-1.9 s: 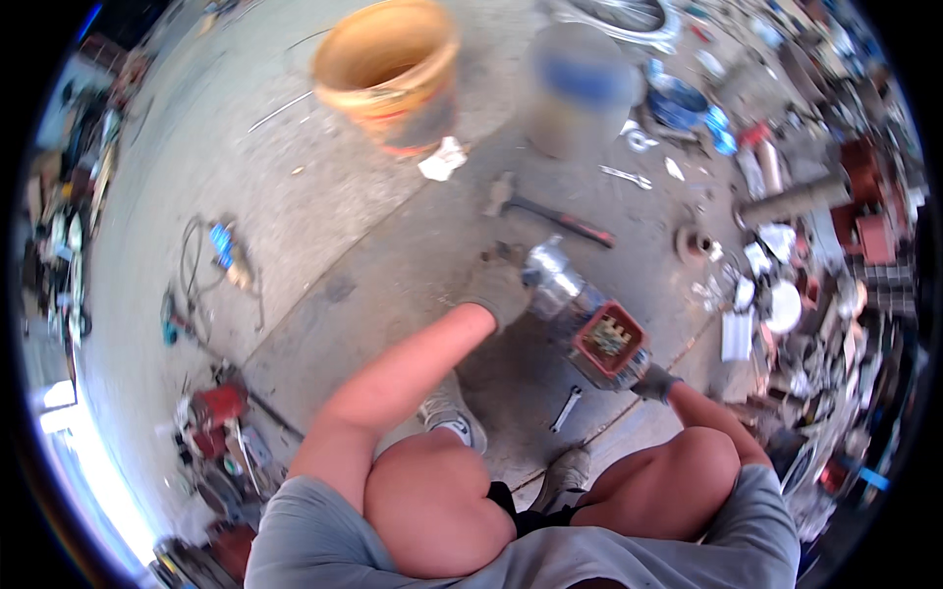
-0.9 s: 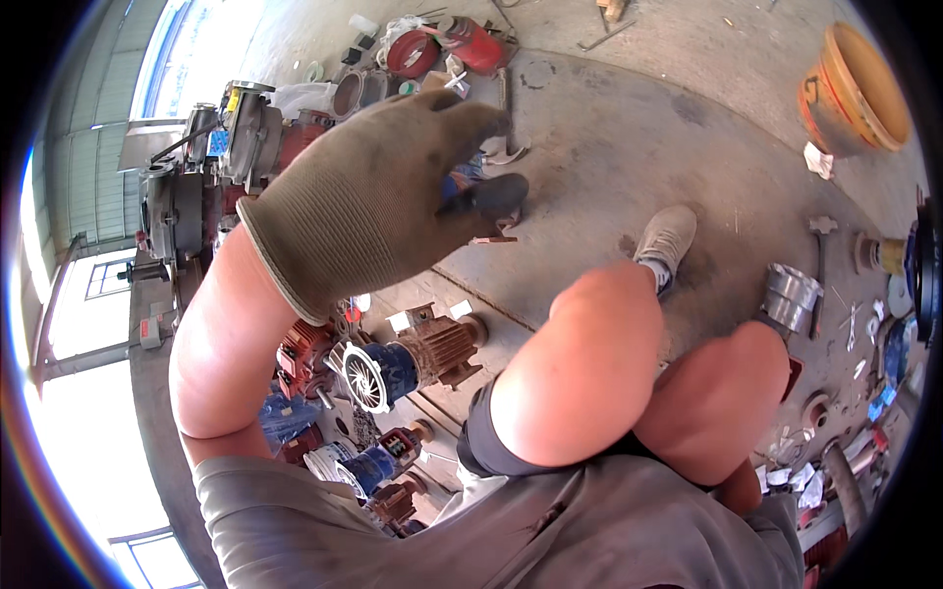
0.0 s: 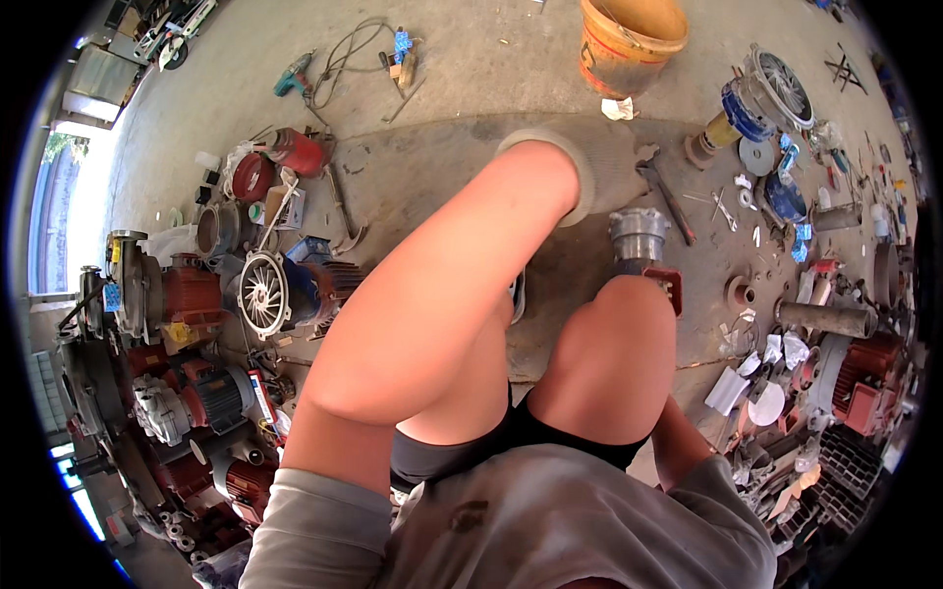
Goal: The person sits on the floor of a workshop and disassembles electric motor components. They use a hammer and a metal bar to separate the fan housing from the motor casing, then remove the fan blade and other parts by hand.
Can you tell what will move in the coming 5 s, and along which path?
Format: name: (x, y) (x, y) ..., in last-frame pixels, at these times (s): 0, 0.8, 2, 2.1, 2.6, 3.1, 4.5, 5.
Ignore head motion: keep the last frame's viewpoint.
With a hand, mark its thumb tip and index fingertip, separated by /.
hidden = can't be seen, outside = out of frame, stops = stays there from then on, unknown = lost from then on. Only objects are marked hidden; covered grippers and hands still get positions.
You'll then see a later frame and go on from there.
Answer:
rusty blue motor with silver flange: (642, 258) (648, 206) (636, 210) stops
rusty motor with dark blue impeller housing: (692, 468) (692, 468) (698, 483) (699, 479) (697, 478) (696, 474) (706, 483) (702, 486)
T-handle socket wrench: hidden hidden (607, 475) (607, 475) (607, 475) (607, 475) (596, 497) (513, 494)
left hand: (633, 179)/(611, 167) (600, 134)/(570, 106) (819, 276)/(812, 231) (801, 291)/(799, 248) (736, 397)/(728, 362) (713, 519)/(719, 470) (601, 472)/(614, 460) (637, 527)/(628, 491)
right hand: (628, 363)/(627, 368) (671, 180)/(676, 217) (732, 511)/(740, 510) (732, 511)/(740, 510) (726, 514)/(730, 514) (722, 508)/(731, 506) (747, 510)/(734, 507) (739, 512)/(727, 501)

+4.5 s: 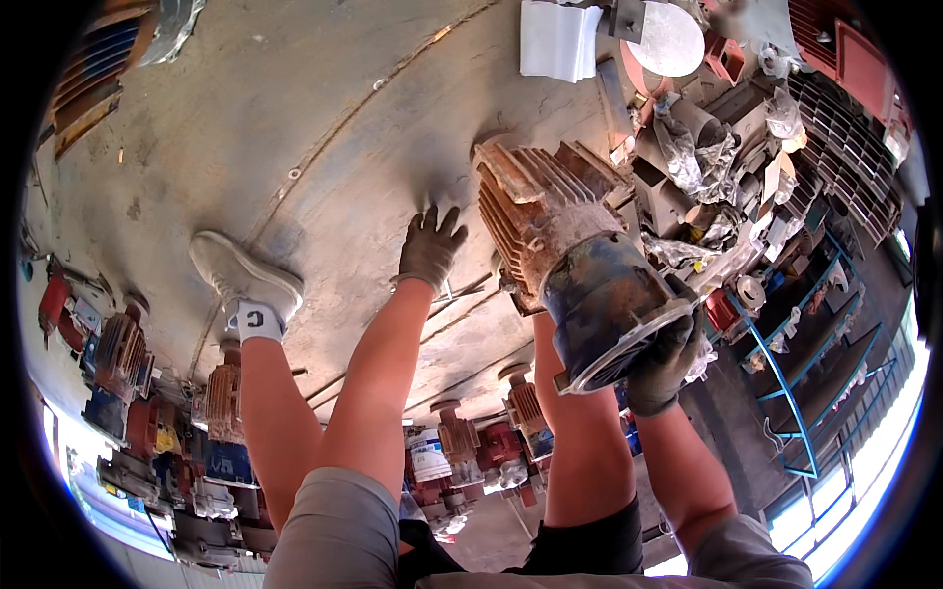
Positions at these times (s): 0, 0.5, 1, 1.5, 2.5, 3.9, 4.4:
rusty motor with dark blue impeller housing: (575, 258) (581, 263) (508, 275) (296, 183) (342, 158) (499, 227) (435, 207)
rusty flanged metal hub: (494, 149) hidden hidden hidden (513, 141) (600, 122) (600, 122)
T-handle socket wrench: (457, 292) (380, 330) stops
left hand: (447, 251)/(455, 223) (491, 364)/(450, 305) (419, 336)/(426, 275) (249, 179)/(278, 168) (212, 126)/(205, 154) (411, 115)/(390, 124) (361, 200)/(345, 151)
right hand: (692, 321)/(675, 278) (672, 325)/(653, 271) (466, 263)/(492, 222) (236, 120)/(240, 105) (495, 161)/(541, 144) (561, 296)/(566, 291) (458, 319)/(456, 318)

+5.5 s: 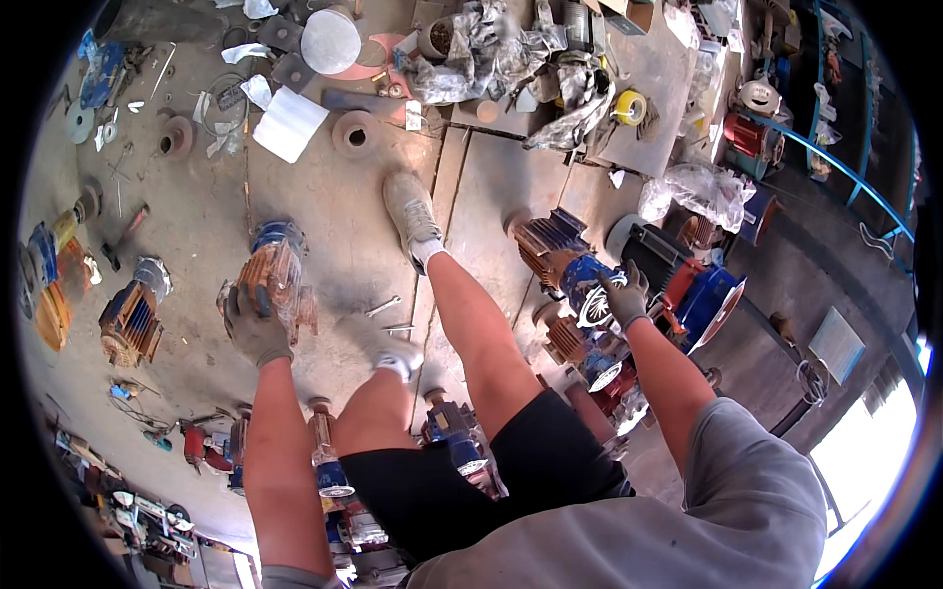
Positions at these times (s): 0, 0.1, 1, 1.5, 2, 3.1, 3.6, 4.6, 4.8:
rusty motor with bright blue impeller housing: (563, 262) (566, 265) (566, 270) (574, 271) (537, 283) (446, 247) (439, 236) (421, 269) (424, 275)
left hand: (260, 289)/(242, 284) (257, 288)/(239, 281) (524, 302)/(484, 269) (579, 299)/(554, 289) (519, 304)/(520, 299) (414, 294)/(422, 278) (498, 245)/(443, 263) (347, 264)/(363, 260) (363, 259)/(365, 254)
right hand: (600, 277)/(632, 261) (604, 275)/(631, 267) (592, 263)/(616, 253) (613, 277)/(606, 268) (554, 264)/(570, 257) (442, 195)/(449, 193) (507, 236)/(492, 227) (447, 289)/(449, 285) (448, 285)/(456, 282)

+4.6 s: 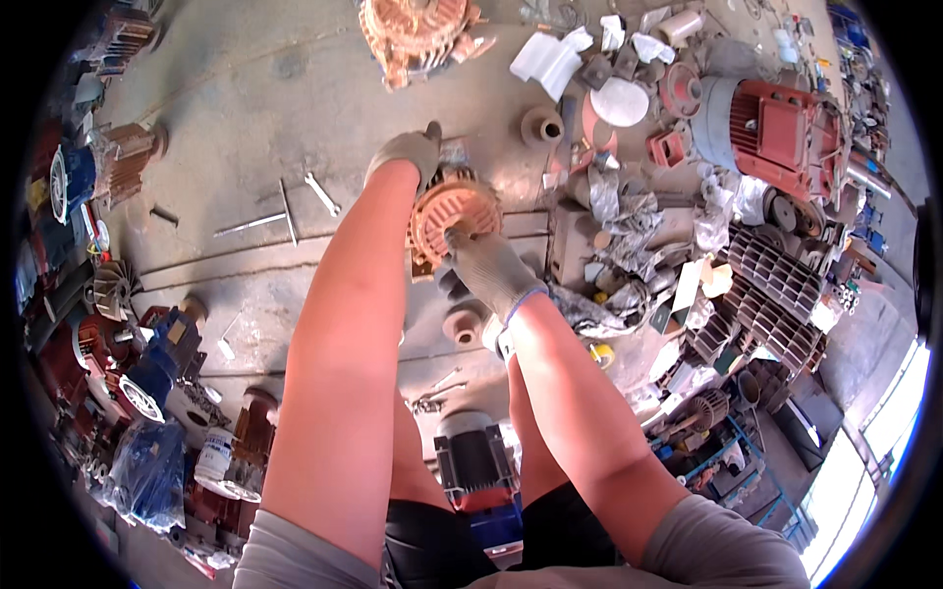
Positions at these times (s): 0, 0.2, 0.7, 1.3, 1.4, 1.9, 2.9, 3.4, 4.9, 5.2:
rusty motor with bright blue impeller housing: (454, 218) (464, 222) (451, 213) (459, 197) (466, 196) (460, 238) (475, 268) (476, 274) (465, 269) (465, 269)
left hand: (437, 127)/(422, 149) (443, 146)/(429, 151) (378, 200)/(366, 202) (426, 457)/(425, 447) (430, 457)/(429, 447) (426, 461)/(427, 452) (436, 419)/(435, 409) (489, 333)/(484, 320) outside/(634, 587) unknown
right hand: (453, 256)/(447, 258) (460, 255)/(457, 264) (455, 242)/(465, 251) (512, 212)/(512, 198) (516, 209)/(518, 198) (531, 277)/(534, 273) (506, 345)/(506, 346) (491, 351)/(487, 351) outside unknown

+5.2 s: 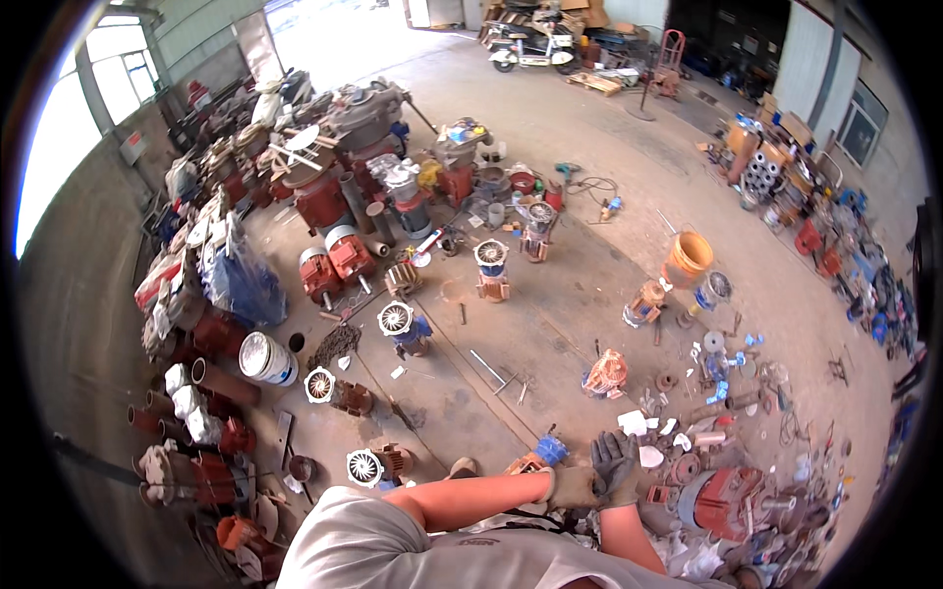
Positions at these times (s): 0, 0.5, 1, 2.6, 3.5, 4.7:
left hand: (603, 504)/(597, 501) (462, 405)/(462, 385) (317, 440)/(318, 441) (416, 197)/(408, 204) (442, 155)/(433, 161) (504, 216)/(498, 207)
right hand: (632, 440)/(612, 435) (541, 361)/(498, 358) (635, 509)/(626, 524) (532, 263)/(533, 282) (481, 266)/(473, 284) (522, 256)/(522, 270)

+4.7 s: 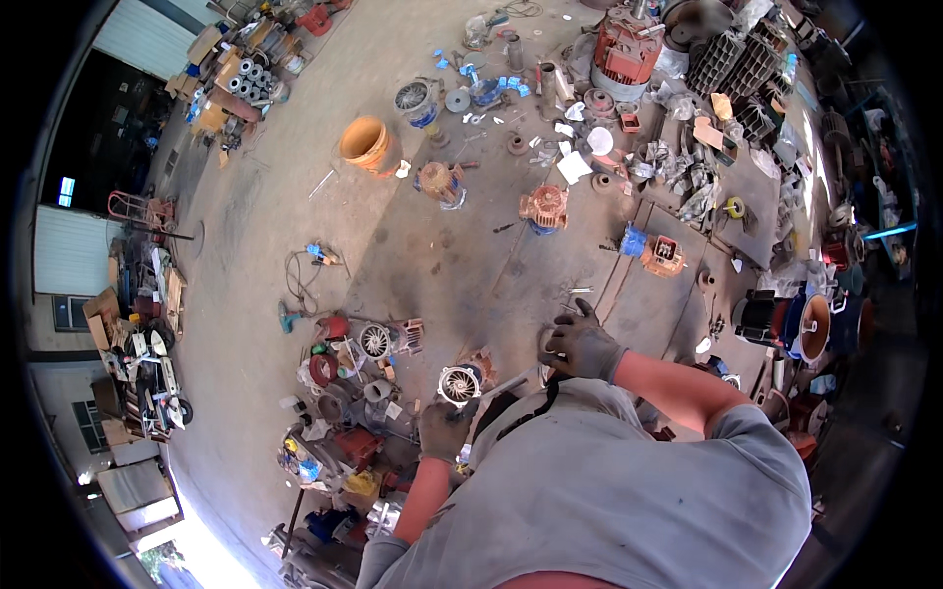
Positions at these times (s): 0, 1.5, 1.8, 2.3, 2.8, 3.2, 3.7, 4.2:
tape measure: (498, 390) (371, 365) (364, 339) (370, 340) (384, 357) (381, 357) (388, 359) (373, 341)
left hand: (476, 404)/(458, 416) (350, 382)/(351, 380) (348, 355)/(348, 356) (353, 359)/(352, 360) (368, 378)/(366, 379) (366, 378)/(365, 378) (372, 384)/(371, 383) (355, 365)/(355, 366)
right hand: (545, 361)/(552, 352) (395, 343)/(402, 338) (380, 315)/(385, 310) (391, 316)/(389, 312) (403, 332)/(401, 327) (398, 334)/(399, 328) (402, 336)/(405, 331) (386, 321)/(391, 315)

